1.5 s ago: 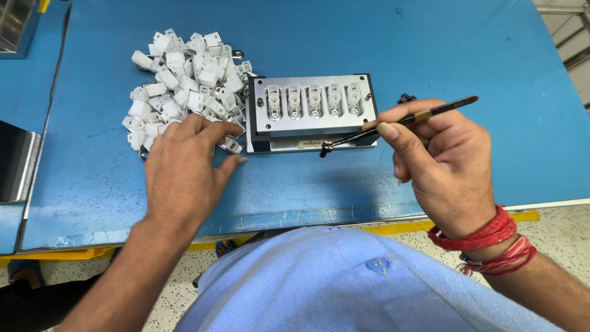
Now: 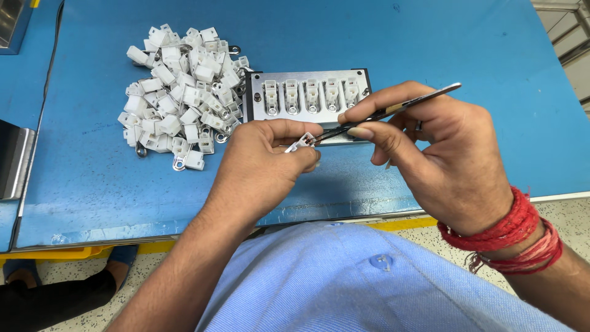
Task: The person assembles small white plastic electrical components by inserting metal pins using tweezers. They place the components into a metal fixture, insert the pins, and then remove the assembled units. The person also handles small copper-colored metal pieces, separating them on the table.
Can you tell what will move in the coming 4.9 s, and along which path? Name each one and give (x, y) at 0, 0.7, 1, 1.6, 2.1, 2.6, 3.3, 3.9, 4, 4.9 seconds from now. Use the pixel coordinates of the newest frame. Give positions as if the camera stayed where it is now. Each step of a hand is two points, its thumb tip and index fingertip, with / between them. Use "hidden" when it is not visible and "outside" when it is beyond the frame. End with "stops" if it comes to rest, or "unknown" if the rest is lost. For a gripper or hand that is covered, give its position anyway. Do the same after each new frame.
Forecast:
black metal tweezers: (387, 112) (385, 139) (490, 125) (491, 125) (424, 130) (414, 91) (432, 93) (410, 108) (415, 108) (475, 109)
white plastic housing with metal tab: (302, 143) (297, 165) stops
white plastic housing with metal tab: (194, 160) (194, 160) (194, 160) (200, 163) (209, 165) (295, 138) (309, 146) (313, 149) (312, 148) (285, 164)
small black insert with copper contacts: (310, 140) (297, 151) (292, 156) stops
small black insert with copper contacts: hidden hidden (439, 142) (439, 143) (349, 156) (327, 116) (327, 137) (326, 142) (323, 143) (276, 156)
left hand: (312, 158)/(318, 136) (299, 177)/(304, 151) (282, 175)/(288, 146) (205, 178)/(207, 160) (215, 179)/(202, 158) (315, 147)/(298, 118) (329, 163)/(325, 144) (333, 161)/(330, 145) (329, 162)/(328, 146) (225, 159)/(208, 126)
right hand: (366, 129)/(358, 124) (369, 154)/(364, 143) (463, 133)/(467, 121) (472, 136)/(472, 127) (414, 136)/(405, 132) (418, 91)/(401, 88) (401, 114)/(397, 97) (374, 132)/(371, 114) (380, 134)/(376, 116) (451, 125)/(449, 113)

